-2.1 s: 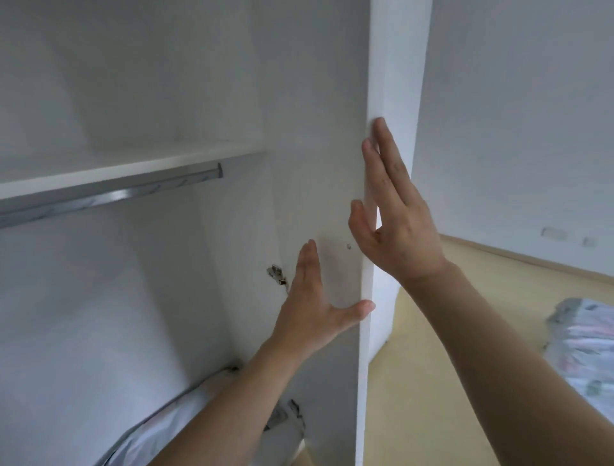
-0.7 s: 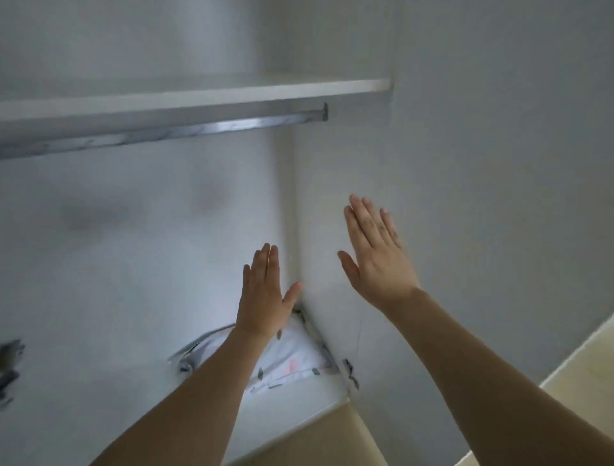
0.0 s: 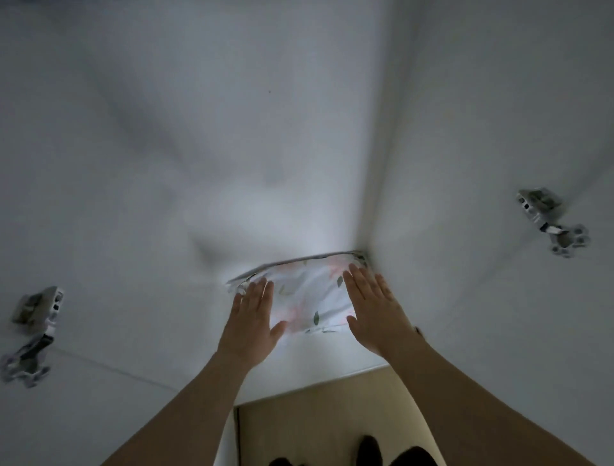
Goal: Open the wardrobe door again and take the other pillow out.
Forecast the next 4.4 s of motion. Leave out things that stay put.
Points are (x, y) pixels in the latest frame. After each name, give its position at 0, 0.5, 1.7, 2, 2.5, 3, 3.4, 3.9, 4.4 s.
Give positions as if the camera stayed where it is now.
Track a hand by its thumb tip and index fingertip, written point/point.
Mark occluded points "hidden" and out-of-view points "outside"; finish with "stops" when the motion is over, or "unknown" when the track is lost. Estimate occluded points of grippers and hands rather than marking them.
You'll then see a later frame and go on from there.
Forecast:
white wardrobe door with black knob, left-hinged: (62, 418) (62, 418) (62, 418) (62, 418) (62, 418) (62, 418) (62, 418) (62, 418) outside
white floral pillow: (300, 295) (300, 295) (307, 300) (312, 309) (329, 339) outside outside outside outside
left hand: (286, 319)/(269, 280) (312, 338)/(302, 316) (300, 316)/(297, 301) (304, 337)/(300, 336) (312, 344)/(312, 343) (348, 412)/(347, 415) outside/(322, 459) outside outside
right hand: (344, 309)/(349, 266) (342, 322)/(336, 301) (324, 308)/(322, 302) (334, 329)/(332, 322) (353, 336)/(353, 333) (383, 429)/(370, 349) outside/(351, 439) outside outside/(325, 450)

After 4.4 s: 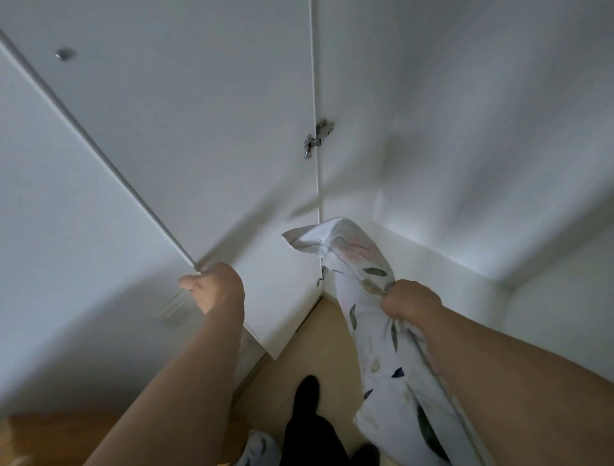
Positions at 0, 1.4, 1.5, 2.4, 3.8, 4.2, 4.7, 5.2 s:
white wardrobe door with black knob, left-hinged: (197, 144) (413, 89) (419, 83) (434, 82) (492, 332) stops
white floral pillow: (384, 336) (487, 353) (494, 351) (469, 343) outside outside outside (443, 439)
left hand: (215, 270)/(199, 276) (423, 288)/(451, 249) (419, 281)/(453, 245) (421, 260)/(461, 233) outside outside outside (496, 306)/(554, 294)
right hand: (392, 301)/(397, 297) (520, 327)/(517, 322) (527, 326)/(527, 322) (504, 336)/(506, 342) outside outside outside outside

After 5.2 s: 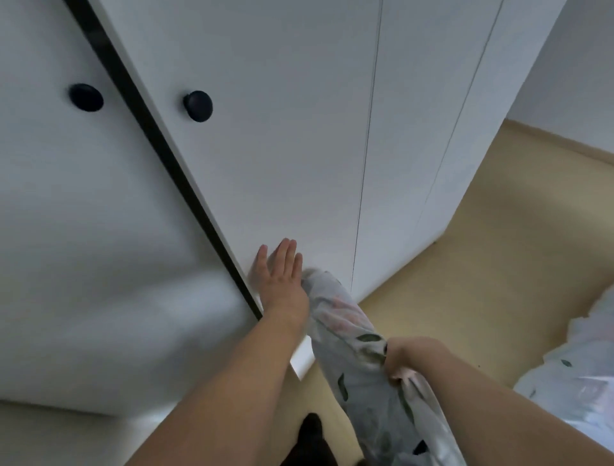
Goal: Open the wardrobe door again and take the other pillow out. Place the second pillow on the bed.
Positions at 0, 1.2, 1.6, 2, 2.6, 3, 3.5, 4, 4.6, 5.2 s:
white floral pillow: (369, 375) (342, 335) (415, 318) (541, 289) outside outside outside outside outside outside
left hand: (292, 283)/(298, 245) (315, 265)/(313, 231) (406, 300)/(410, 272) (519, 252)/(516, 254) (611, 164)/outside outside outside outside outside outside
right hand: (390, 376)/(395, 359) (365, 313)/(358, 313) (433, 302)/(430, 298) (575, 279)/(571, 276) outside outside outside outside outside outside

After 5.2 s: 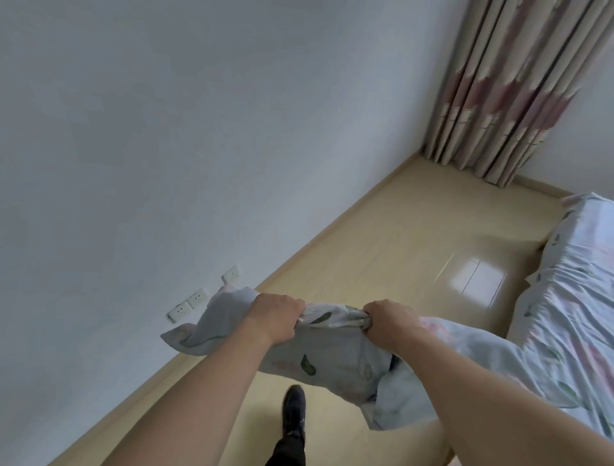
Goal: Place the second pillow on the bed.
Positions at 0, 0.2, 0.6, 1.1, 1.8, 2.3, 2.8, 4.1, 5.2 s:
white floral pillow: (336, 354) (333, 303) (341, 230) (390, 187) (424, 144) (442, 116) (473, 109) (519, 77) (607, 82)
left hand: (290, 317)/(294, 313) (294, 272)/(299, 271) (312, 205)/(317, 206) (367, 166)/(371, 168) (408, 126)/(410, 129) (427, 101)/(429, 104) (461, 94)/(463, 96) (510, 66)/(513, 68) (601, 73)/(604, 73)
right hand: (369, 319)/(367, 321) (363, 277)/(363, 281) (368, 214)/(366, 220) (416, 177)/(412, 182) (448, 137)/(445, 141) (465, 110)/(461, 114) (495, 107)/(492, 110) (537, 78)/(537, 78) outside

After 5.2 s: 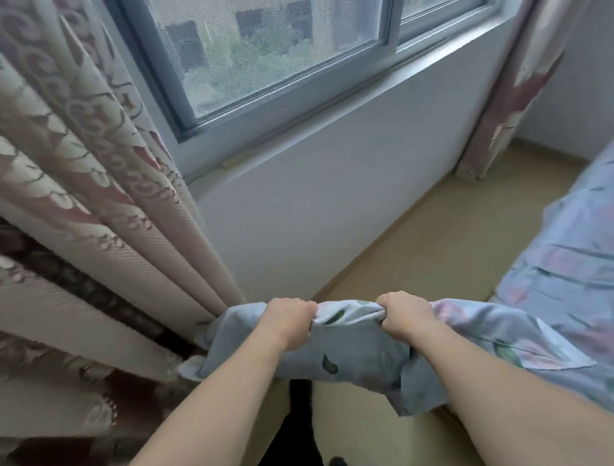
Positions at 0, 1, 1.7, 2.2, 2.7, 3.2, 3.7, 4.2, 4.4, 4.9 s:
white floral pillow: (355, 346) (395, 227) (479, 171) (502, 136) (523, 108) (561, 96) (603, 83) outside outside outside
left hand: (303, 321)/(307, 318) (370, 194)/(372, 196) (457, 142)/(460, 143) (482, 111)/(484, 113) (506, 85)/(507, 88) (547, 74)/(546, 78) (588, 60)/(589, 64) outside outside outside
right hand: (392, 314)/(388, 318) (433, 216)/(427, 219) (517, 164)/(511, 166) (537, 126)/(531, 128) (559, 98)/(553, 98) (596, 88)/(591, 87) outside outside outside outside

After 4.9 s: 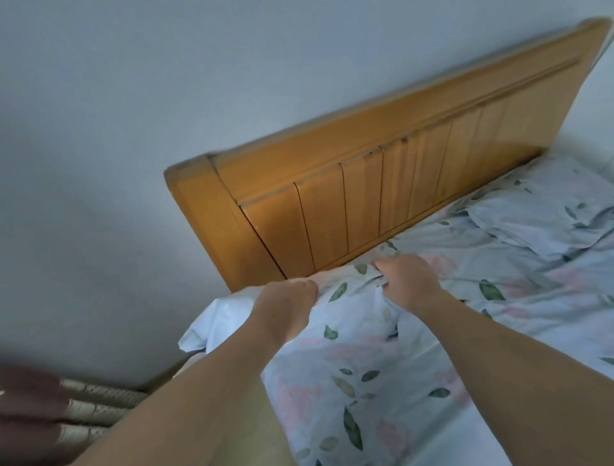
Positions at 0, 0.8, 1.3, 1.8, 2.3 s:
white floral pillow: (353, 312) (359, 316) (360, 324) stops
left hand: (295, 299)/(303, 299) (354, 374)/(351, 357) (363, 416)/(375, 399) (357, 388)/(356, 380) (370, 405)/(369, 398)
right hand: (389, 279)/(380, 274) (398, 360)/(391, 341) (424, 379)/(430, 346) (413, 366)/(409, 366) (429, 386)/(438, 388)

